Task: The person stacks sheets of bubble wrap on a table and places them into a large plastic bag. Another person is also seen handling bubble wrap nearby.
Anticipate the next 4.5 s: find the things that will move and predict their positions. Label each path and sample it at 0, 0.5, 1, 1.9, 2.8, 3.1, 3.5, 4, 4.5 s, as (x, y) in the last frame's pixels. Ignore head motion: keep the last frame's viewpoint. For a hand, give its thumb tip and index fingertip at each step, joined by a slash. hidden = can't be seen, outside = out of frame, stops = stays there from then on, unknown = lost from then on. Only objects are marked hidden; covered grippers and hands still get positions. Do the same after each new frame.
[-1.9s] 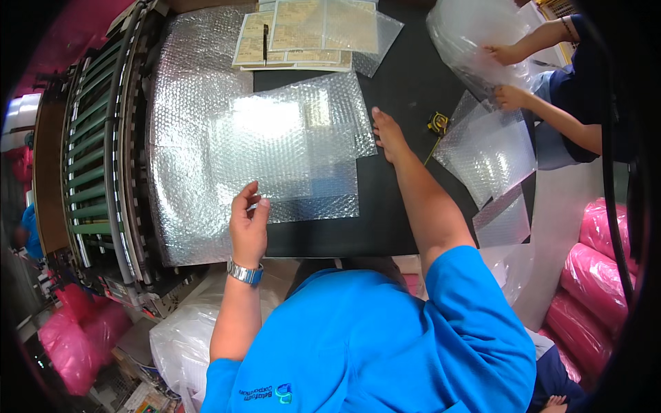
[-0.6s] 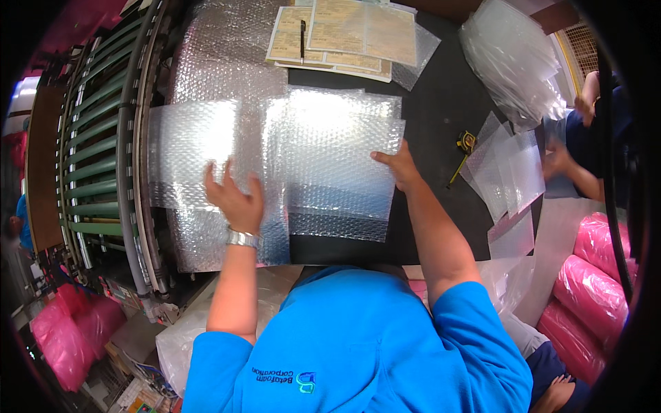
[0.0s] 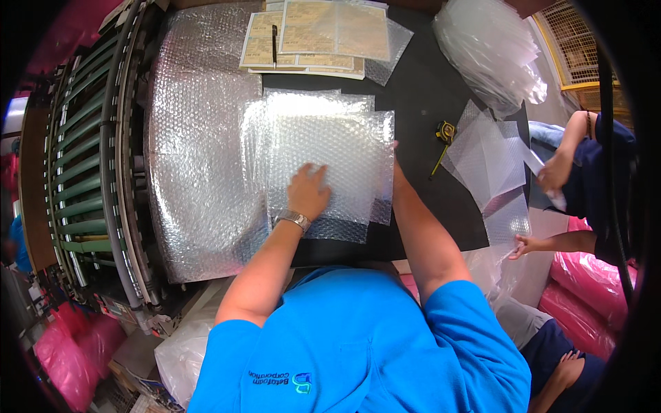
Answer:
stack of bubble wrap sheets: (322, 165) (346, 182) (380, 196) (425, 253) (372, 232) (395, 247) (401, 255) (390, 274) (409, 276)
left hand: (328, 189)/(320, 165) (308, 179)/(280, 173) (304, 224)/(296, 187) (325, 231)/(269, 183) (330, 216)/(322, 199) (346, 233)/(338, 204) (334, 254)/(327, 232) (333, 225)/(331, 196) (352, 224)/(354, 191)
right hand: (389, 140)/(362, 148) (375, 181)/(378, 159) (408, 232)/(412, 191) (418, 240)/(426, 213) (387, 223)/(407, 210) (406, 240)/(413, 214) (407, 266)/(416, 226) (401, 258)/(410, 239) (403, 252)/(407, 236)

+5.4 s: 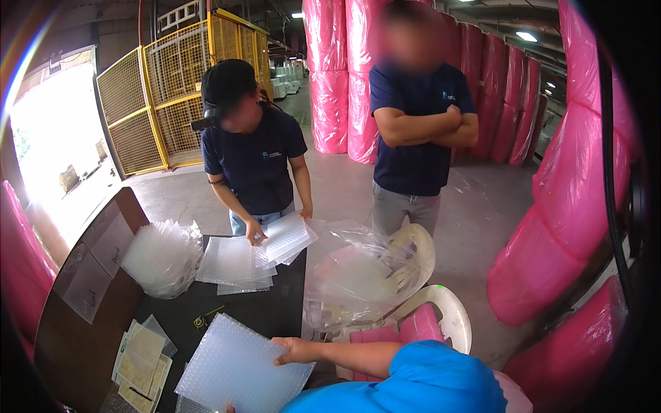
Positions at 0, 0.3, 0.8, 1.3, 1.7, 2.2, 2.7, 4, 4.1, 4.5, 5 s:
stack of bubble wrap sheets: (243, 367) (247, 371) (234, 356) (247, 369) (252, 370) (257, 373) (252, 371) (245, 385) (245, 385) (241, 380) outside
left hand: (229, 407)/(235, 401) (242, 409)/(245, 403) (246, 403)/(223, 403) (250, 412)/outside outside/(239, 409) (268, 411)/(257, 405) (264, 412)/(246, 408) outside outside (271, 405)/(252, 411) outside
right hand: (275, 364)/(267, 343) (279, 367)/(268, 352) (281, 338)/(278, 320) (271, 342)/(265, 321) (272, 338)/(264, 312) (272, 353)/(264, 342) (269, 345)/(264, 327) (226, 337)/(223, 338) (228, 338)/(224, 338) (219, 330)/(215, 326) (287, 304)/(286, 302)

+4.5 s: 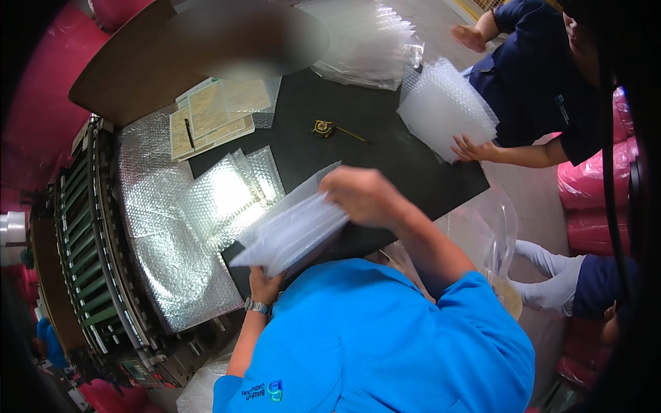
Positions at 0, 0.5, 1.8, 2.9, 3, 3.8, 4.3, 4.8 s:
stack of bubble wrap sheets: (291, 225) (224, 205) (217, 203) stops
thin bunch of bubble wrap sheets: hidden (364, 200) (351, 202) (227, 272) (200, 304) outside outside (230, 412)
large clear plastic bag: (198, 392) (198, 392) (198, 392) (198, 392) (198, 392) outside (263, 403) (266, 386)
left hand: (284, 269)/(263, 254) (217, 246)/(209, 238) (322, 214)/(303, 205) (243, 324)/(236, 309) (237, 352)/(231, 341) outside outside outside
right hand: (334, 195)/(336, 187) (408, 206)/(410, 201) (426, 248)/(440, 240) (254, 271)/(241, 256) (221, 302)/(201, 285) outside outside outside

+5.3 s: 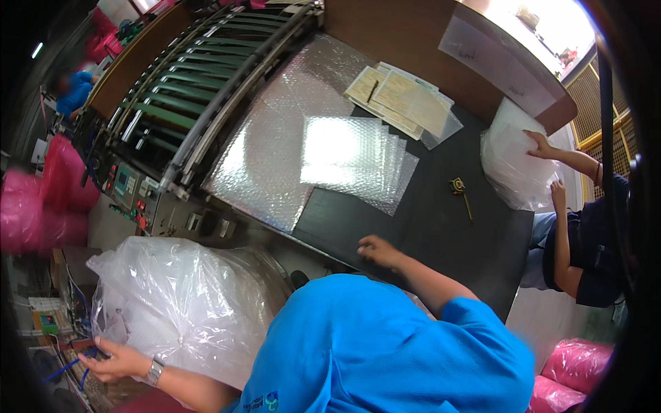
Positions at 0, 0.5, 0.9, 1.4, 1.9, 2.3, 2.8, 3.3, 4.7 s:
stack of bubble wrap sheets: (353, 160) (353, 160) (351, 156) (347, 156) (358, 153) (352, 156) (384, 168) (385, 198) (390, 211)
large clear plastic bag: (186, 315) (194, 294) stops
left hand: (94, 336)/(79, 349) (295, 192)/(289, 170) (309, 176)/(308, 161) (317, 145)/(319, 132) (305, 129)/(305, 116) (335, 159)/(315, 136) (327, 198)/(326, 158) (342, 214)/(330, 186) (357, 232)/(347, 211)
right hand: (359, 250)/(360, 243) (416, 186)/(412, 193) (398, 174)/(395, 184) (397, 178)/(389, 181) (401, 173)/(390, 177) (391, 169)/(393, 178) (412, 219)/(424, 203) (414, 225)/(423, 208) (414, 227)/(410, 209)

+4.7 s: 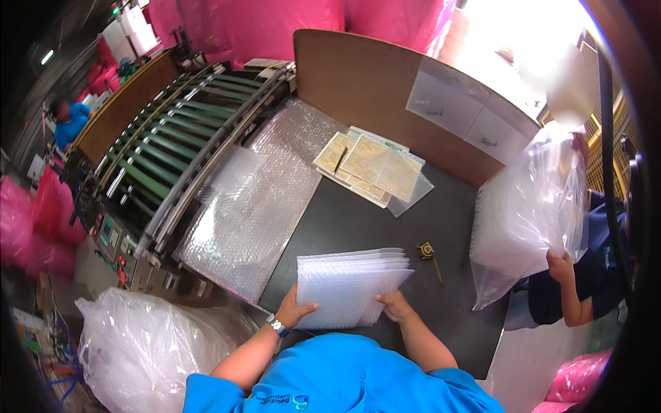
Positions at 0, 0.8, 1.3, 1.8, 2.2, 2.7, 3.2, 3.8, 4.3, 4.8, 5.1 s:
stack of bubble wrap sheets: (346, 287) (333, 285) (318, 281) (322, 295) (307, 282) (299, 278) (302, 282) (316, 289) (307, 282) (319, 292) (324, 293)
thin bunch of bubble wrap sheets: hidden hidden hidden hidden hidden hidden hidden hidden (435, 171) (324, 250) (320, 258)
left hand: (316, 306)/(308, 284) (295, 311)/(294, 300) (284, 311)/(266, 293) (286, 315)/(269, 297) (275, 313)/(257, 295) (274, 312)/(254, 292) (275, 314)/(255, 295) (279, 314)/(263, 297) (277, 310)/(261, 294) (281, 313)/(269, 295) (299, 315)/(285, 293)
right hand: (373, 299)/(372, 279) (361, 291)/(363, 273) (397, 256)/(397, 238) (349, 262)/(345, 248) (412, 218)/(404, 232) (371, 265)/(370, 271) (362, 264)/(362, 261) (348, 291)/(350, 284) (456, 227)/(448, 217) (360, 278)/(356, 268) (364, 276)/(366, 266)

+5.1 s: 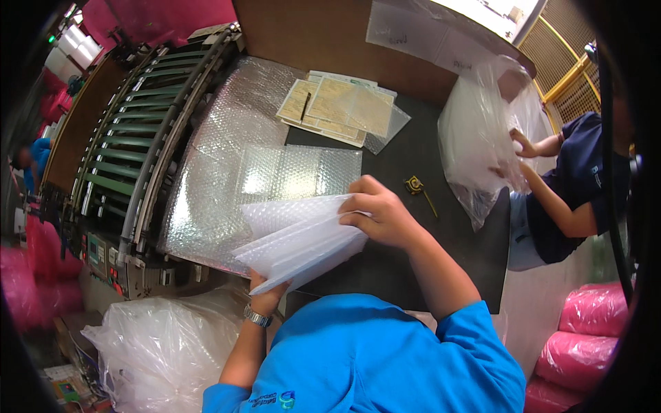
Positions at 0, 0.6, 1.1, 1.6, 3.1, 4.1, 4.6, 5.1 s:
stack of bubble wrap sheets: (305, 253) (399, 248) (388, 247) (361, 269) (361, 269) (361, 269) (361, 269) (413, 239)
thin bunch of bubble wrap sheets: (294, 215) (501, 144) (416, 155) (287, 234) (125, 374) (146, 353) hidden hidden
large clear plastic bag: (160, 353) (160, 353) (160, 353) (160, 353) (125, 384) (160, 366) (161, 345) (160, 336)
left hand: (293, 279)/(273, 258) (384, 250)/(379, 238) (376, 238)/(359, 233) (252, 273)/(230, 246) outside (157, 374)/(149, 369) (126, 356)/(112, 361) (240, 239)/(224, 218)
right hand: (347, 225)/(348, 213) (538, 224)/(545, 207) (460, 236)/(462, 197) (346, 249)/(337, 215) (112, 361)/(104, 346) (164, 358)/(148, 351) (252, 302)/(243, 285) (356, 278)/(356, 254)

